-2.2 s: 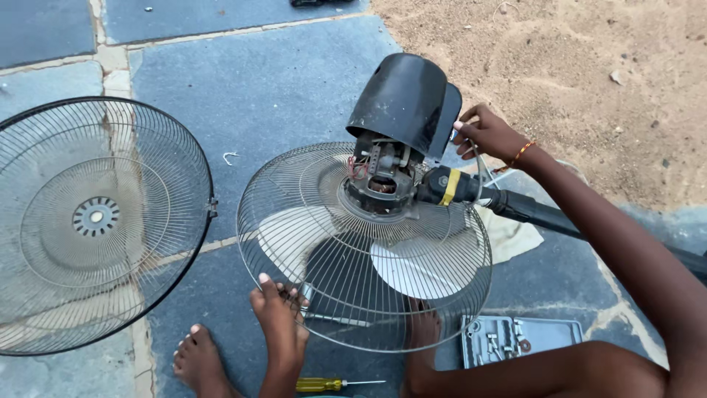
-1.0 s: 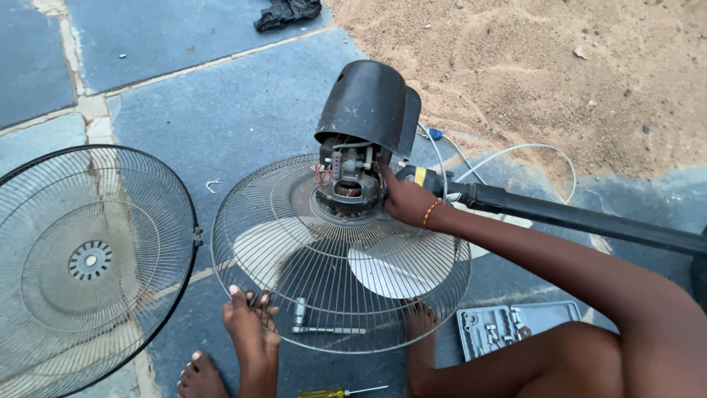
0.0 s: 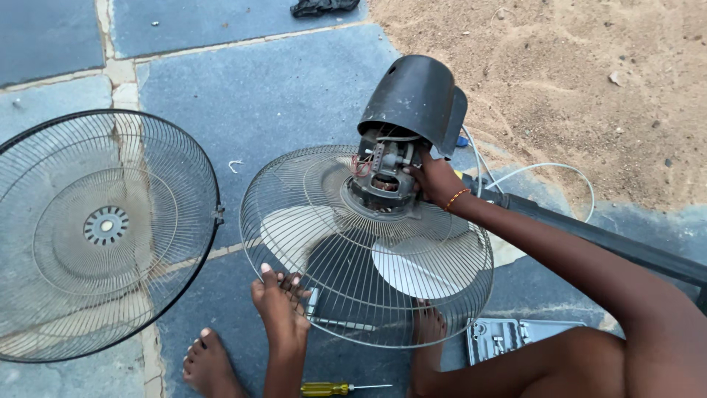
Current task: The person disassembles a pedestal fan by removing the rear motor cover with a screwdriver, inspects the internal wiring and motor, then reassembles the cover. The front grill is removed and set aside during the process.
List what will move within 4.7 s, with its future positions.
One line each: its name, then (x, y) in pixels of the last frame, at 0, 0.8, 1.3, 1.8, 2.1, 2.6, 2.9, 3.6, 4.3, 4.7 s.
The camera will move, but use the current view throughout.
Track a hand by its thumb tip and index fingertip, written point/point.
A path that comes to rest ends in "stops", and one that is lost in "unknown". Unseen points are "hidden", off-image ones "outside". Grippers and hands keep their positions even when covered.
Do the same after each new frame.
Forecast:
pedestal fan: (384, 193) (383, 194) (382, 194) (385, 194) (385, 195) (383, 194) (383, 193) (378, 195) (380, 199) (388, 210)
black plastic motor cover: (413, 104) (413, 104) (411, 103) (411, 102) (409, 103) (407, 103) (411, 101) (404, 102) (415, 107) (431, 116)
left hand: (263, 267)/(277, 277) (263, 268)/(277, 279) (261, 267)/(276, 278) (264, 266)/(278, 278) (265, 267)/(279, 279) (262, 268)/(277, 279) (262, 269)/(276, 280) (257, 275)/(272, 286) (246, 300)/(253, 311) (219, 333)/(209, 339)
right hand: (408, 170)/(415, 148) (406, 169)/(418, 141) (403, 170)/(416, 139) (407, 168)/(414, 141) (406, 168)/(414, 136) (406, 171)/(415, 140) (411, 172)/(418, 142) (426, 192)/(404, 163) (442, 186)/(425, 163) (426, 176)/(426, 166)

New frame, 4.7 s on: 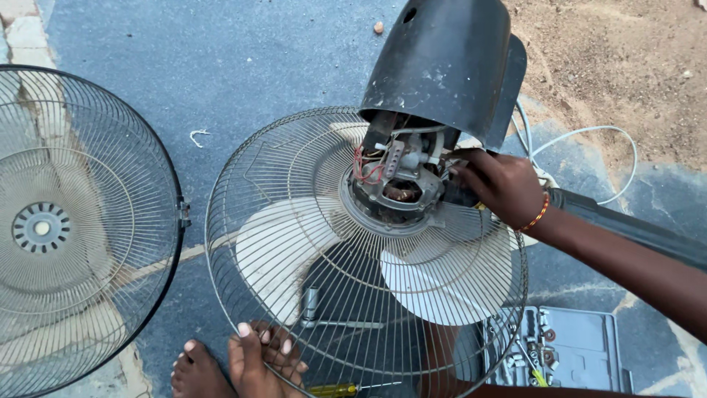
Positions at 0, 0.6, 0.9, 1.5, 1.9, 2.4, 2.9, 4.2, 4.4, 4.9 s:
black plastic motor cover: (442, 61) (444, 55) (442, 54) (445, 52) (443, 51) (447, 53) (440, 51) (444, 49) (440, 46) (436, 43)
left hand: (202, 346)/(192, 352) (239, 321)/(260, 333) (236, 321)/(258, 332) (238, 318)/(261, 329) (236, 319)/(260, 328) (238, 318)/(263, 326) stops
right hand: (457, 171)/(458, 156) (433, 163)/(444, 147) (432, 159)/(445, 150) (435, 156)/(445, 149) (436, 157)/(450, 148) (411, 175)/(393, 154) (390, 149)/(369, 139) (384, 140)/(381, 128) (380, 129)/(383, 122) (380, 119)/(379, 115)

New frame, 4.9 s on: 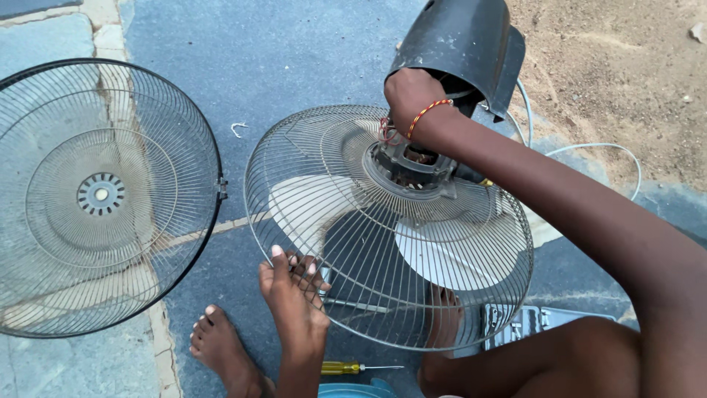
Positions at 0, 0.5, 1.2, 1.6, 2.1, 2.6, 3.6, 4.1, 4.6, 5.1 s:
black plastic motor cover: (457, 44) (457, 45) (459, 44) (456, 44) (449, 37) (435, 40) (446, 40) (440, 39) (438, 40) (445, 43)
left hand: (274, 250)/(289, 262) (274, 249)/(288, 263) (274, 247)/(289, 261) (273, 245)/(286, 258) (262, 243)/(274, 252) (255, 244)/(267, 250) (262, 244)/(274, 252) stops
right hand: (405, 108)/(404, 105) (408, 111)/(405, 107) (404, 122)/(400, 114) (461, 152)/(454, 145) (462, 136)/(461, 127) (453, 123)/(453, 122) (453, 122)/(453, 118) (455, 121)/(460, 120) (453, 127)/(458, 128) (455, 129)/(455, 117)

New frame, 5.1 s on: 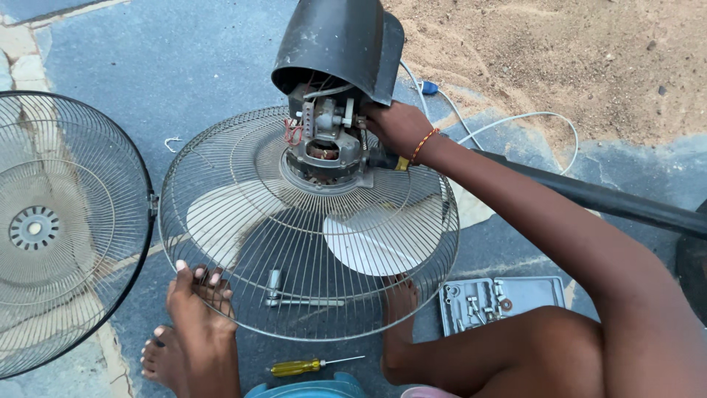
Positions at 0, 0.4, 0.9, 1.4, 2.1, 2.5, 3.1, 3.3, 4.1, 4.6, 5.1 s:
pedestal fan: (324, 161) (326, 163) (329, 161) (328, 165) (329, 166) (325, 169) (326, 168) (328, 166) (325, 147) stops
black plastic motor cover: (338, 43) (338, 44) (336, 44) (334, 44) (339, 48) (340, 56) (341, 52) (341, 49) (336, 28) (332, 32) (328, 28)
left hand: (177, 266)/(191, 273) (178, 265)/(193, 275) (185, 262)/(200, 273) (199, 265)/(214, 278) (204, 269)/(213, 273) (195, 263)/(211, 275) (197, 265)/(214, 276) (197, 261)/(214, 273) (194, 244)/(209, 254) stops
right hand: (364, 127)/(364, 115) (364, 124)/(366, 116) (366, 123)/(374, 115) (367, 130)/(372, 122) (386, 133)/(380, 127) (375, 133)/(368, 128) (367, 125)/(373, 132) (369, 124)/(377, 128) (371, 131)/(371, 90) (380, 126)/(361, 86) (384, 125)/(360, 85)

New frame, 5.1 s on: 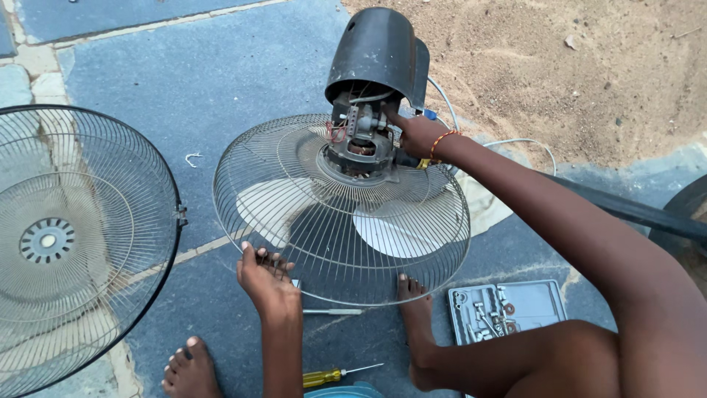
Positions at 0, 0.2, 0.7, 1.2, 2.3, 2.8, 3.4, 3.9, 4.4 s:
pedestal fan: (358, 157) (359, 155) (365, 153) (365, 156) (363, 161) (362, 161) (376, 167) stops
black plastic motor cover: (378, 55) (377, 54) (383, 54) (384, 54) (383, 59) (388, 59) (405, 62) stops
left hand: (244, 246)/(258, 256) (244, 245)/(256, 254) (251, 242)/(260, 247) (253, 245)/(262, 249) (262, 246)/(273, 254) (262, 247)/(273, 256) (268, 257)/(278, 262) stops
right hand: (405, 140)/(384, 106) (406, 139)/(382, 104) (413, 138)/(389, 105) (408, 154)/(408, 142) (377, 139)/(381, 106) (385, 106)/(377, 87) (383, 106)/(383, 100) (387, 110)/(387, 103) (386, 112)/(385, 105)

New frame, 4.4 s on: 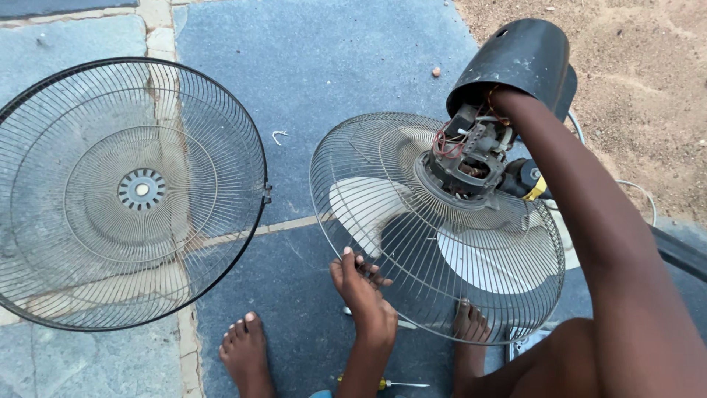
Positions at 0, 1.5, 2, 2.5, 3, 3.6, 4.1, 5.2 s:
pedestal fan: (464, 177) (435, 211) (427, 209) (424, 216) (431, 214) stops
black plastic motor cover: (515, 67) (464, 125) (462, 134) (457, 164) (441, 175) (424, 197) (428, 214) (441, 220)
left hand: (346, 250)/(355, 260) (319, 283)/(329, 287) (312, 276)/(327, 284) (320, 275)/(327, 285) (395, 181)/(366, 176) (433, 177)/(400, 164) (435, 204)/(404, 175) (445, 205)/(415, 184)
right hand: (474, 117)/(473, 110) (406, 187)/(409, 173) (454, 112)/(485, 71) (444, 168)/(462, 137) (412, 210)/(434, 184) (454, 166)/(444, 161) (430, 179)/(419, 179) (439, 188)/(432, 188)

